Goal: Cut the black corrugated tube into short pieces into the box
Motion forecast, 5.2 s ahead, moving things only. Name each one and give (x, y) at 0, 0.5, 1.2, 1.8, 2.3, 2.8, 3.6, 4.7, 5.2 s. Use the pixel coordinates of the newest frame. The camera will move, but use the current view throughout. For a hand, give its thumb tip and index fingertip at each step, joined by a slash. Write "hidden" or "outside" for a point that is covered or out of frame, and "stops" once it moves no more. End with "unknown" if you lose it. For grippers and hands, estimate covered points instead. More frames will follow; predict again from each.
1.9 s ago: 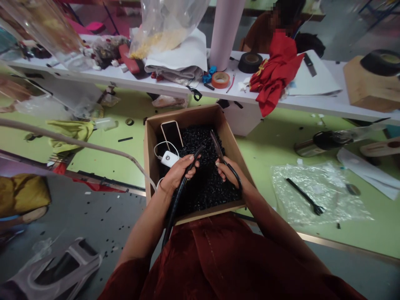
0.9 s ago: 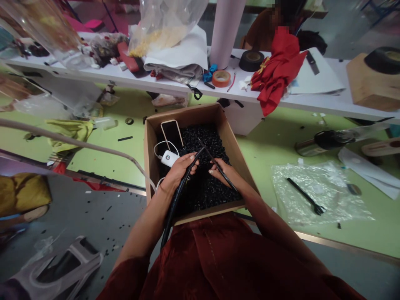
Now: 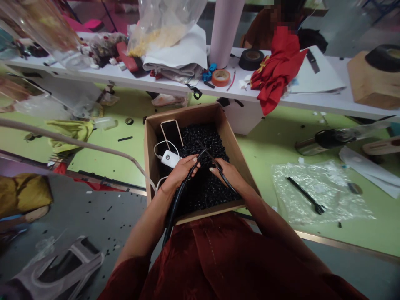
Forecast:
black corrugated tube: (179, 193) (177, 198) (178, 198) (178, 198) (178, 198) (178, 198) (179, 196) (201, 193) (201, 193)
large black-handled scissors: (215, 163) (215, 163) (214, 163) (214, 163) (214, 163) (214, 163) (219, 156) stops
right hand: (212, 169)/(211, 164) (215, 169)/(213, 165) (216, 170)/(214, 167) (216, 170)/(214, 167) (211, 170)/(212, 164) (216, 170)/(214, 168) (215, 164)/(214, 161) (217, 160)/(218, 161) (217, 161)/(217, 162)

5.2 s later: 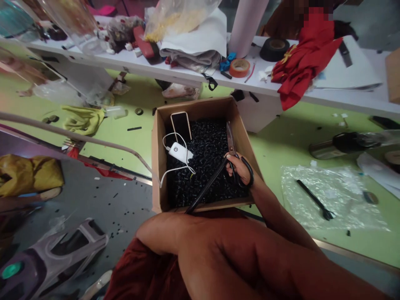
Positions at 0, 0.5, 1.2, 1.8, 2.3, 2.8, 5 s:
black corrugated tube: (208, 186) (219, 171) (206, 184) (179, 195) (130, 194) (145, 177) outside
large black-handled scissors: (232, 150) (233, 150) (240, 149) (239, 149) (233, 151) (235, 152) hidden

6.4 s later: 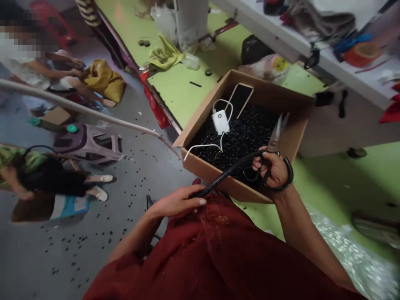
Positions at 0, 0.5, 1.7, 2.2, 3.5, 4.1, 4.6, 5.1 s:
black corrugated tube: (219, 179) (204, 159) (196, 145) stops
large black-handled scissors: (273, 150) (276, 130) (260, 137) stops
left hand: (205, 202)/(211, 194) (250, 140)/(255, 143) (256, 117)/(260, 121) (256, 116)/(261, 120) (252, 123)/(253, 128) (250, 122)/(255, 122) (253, 120)/(256, 122) (254, 124)/(256, 129)
right hand: (262, 155)/(262, 150) (261, 137)/(261, 133) (246, 140)/(253, 135) (244, 143)/(253, 135) (254, 145)/(254, 145) (252, 142)/(259, 136) (247, 145)/(256, 137) (246, 146)/(256, 137)

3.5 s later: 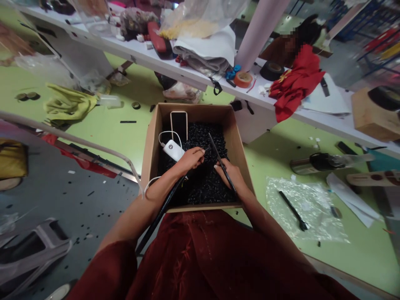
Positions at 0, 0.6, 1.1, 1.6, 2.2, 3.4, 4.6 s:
black corrugated tube: (166, 203) (168, 199) (168, 200) (168, 202) (168, 202) (170, 200) (172, 195)
right hand: (216, 167)/(216, 166) (214, 167)/(215, 156) (211, 171)/(214, 158) (211, 172)/(214, 159) (216, 169)/(215, 164) (219, 166)/(218, 164) (217, 164)/(215, 162)

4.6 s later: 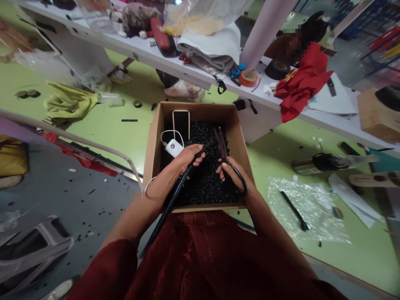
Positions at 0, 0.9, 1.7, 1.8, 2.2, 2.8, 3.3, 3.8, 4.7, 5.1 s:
left hand: (204, 147)/(204, 149) (207, 147)/(209, 147) (209, 152)/(213, 152) (209, 153)/(213, 154) (210, 155)/(208, 158) (207, 158)/(213, 155) (205, 149)/(208, 145) (202, 151)/(207, 153) (204, 153)/(208, 155) (209, 149)/(210, 151)

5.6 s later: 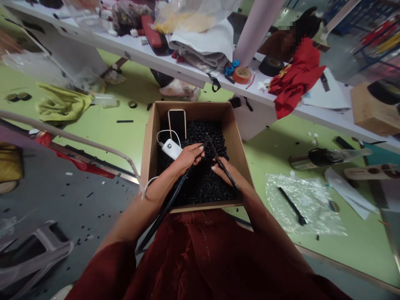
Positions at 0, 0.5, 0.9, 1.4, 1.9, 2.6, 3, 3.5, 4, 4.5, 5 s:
black corrugated tube: (173, 197) (173, 197) (172, 197) (172, 198) (170, 198) (171, 195) (173, 191) (175, 191) (178, 193) (185, 194) (175, 195)
large black-handled scissors: (217, 157) (217, 158) (218, 158) (217, 158) (216, 162) (217, 157) (222, 155) (223, 154) (224, 150) (229, 146) (222, 148)
left hand: (205, 148)/(207, 151) (206, 150)/(208, 153) (207, 152)/(206, 156) (206, 156)/(205, 151) (202, 157)/(202, 155) (202, 151)/(203, 156) (204, 151)/(205, 155) (206, 149)/(208, 153) (212, 159)/(210, 159) (216, 162)/(211, 166) (198, 145)/(199, 141)
right hand: (212, 168)/(212, 161) (212, 168)/(212, 163) (215, 167)/(214, 164) (217, 168)/(215, 165) (217, 170)/(215, 167) (215, 167)/(213, 164) (218, 165)/(216, 163) (219, 162)/(218, 161) (219, 156)/(218, 159) (221, 150)/(221, 152) (217, 153)/(217, 153)

